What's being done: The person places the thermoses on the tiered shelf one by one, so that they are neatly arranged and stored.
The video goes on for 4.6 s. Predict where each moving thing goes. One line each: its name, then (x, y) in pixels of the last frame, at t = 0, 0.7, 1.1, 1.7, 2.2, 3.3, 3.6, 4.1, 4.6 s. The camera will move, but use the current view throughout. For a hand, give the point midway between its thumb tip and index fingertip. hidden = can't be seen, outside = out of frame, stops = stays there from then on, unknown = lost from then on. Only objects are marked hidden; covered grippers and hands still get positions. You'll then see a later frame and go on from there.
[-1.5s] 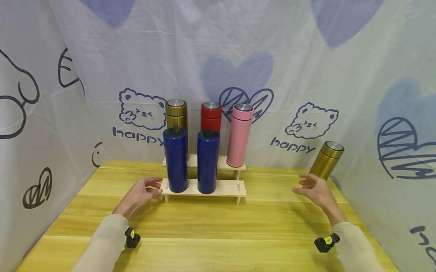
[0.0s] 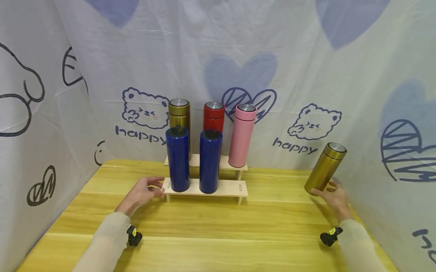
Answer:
gold thermos: (326, 168) (326, 168) (326, 168) (324, 168) (316, 163) (293, 161) (288, 162) (279, 163) (269, 162)
right hand: (315, 183) (313, 180) (313, 179) (310, 181) (302, 177) (284, 176) (280, 177) (271, 177) (262, 175)

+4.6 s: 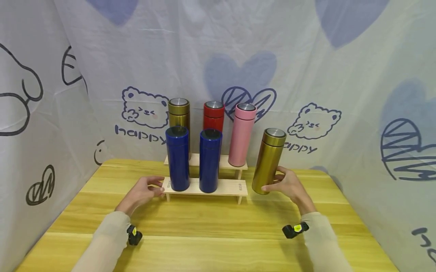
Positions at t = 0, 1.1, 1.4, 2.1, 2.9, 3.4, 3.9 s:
gold thermos: (268, 161) (252, 161) (249, 161) (243, 161) (241, 161) stops
right hand: (262, 175) (247, 175) (244, 175) (240, 175) (238, 175) stops

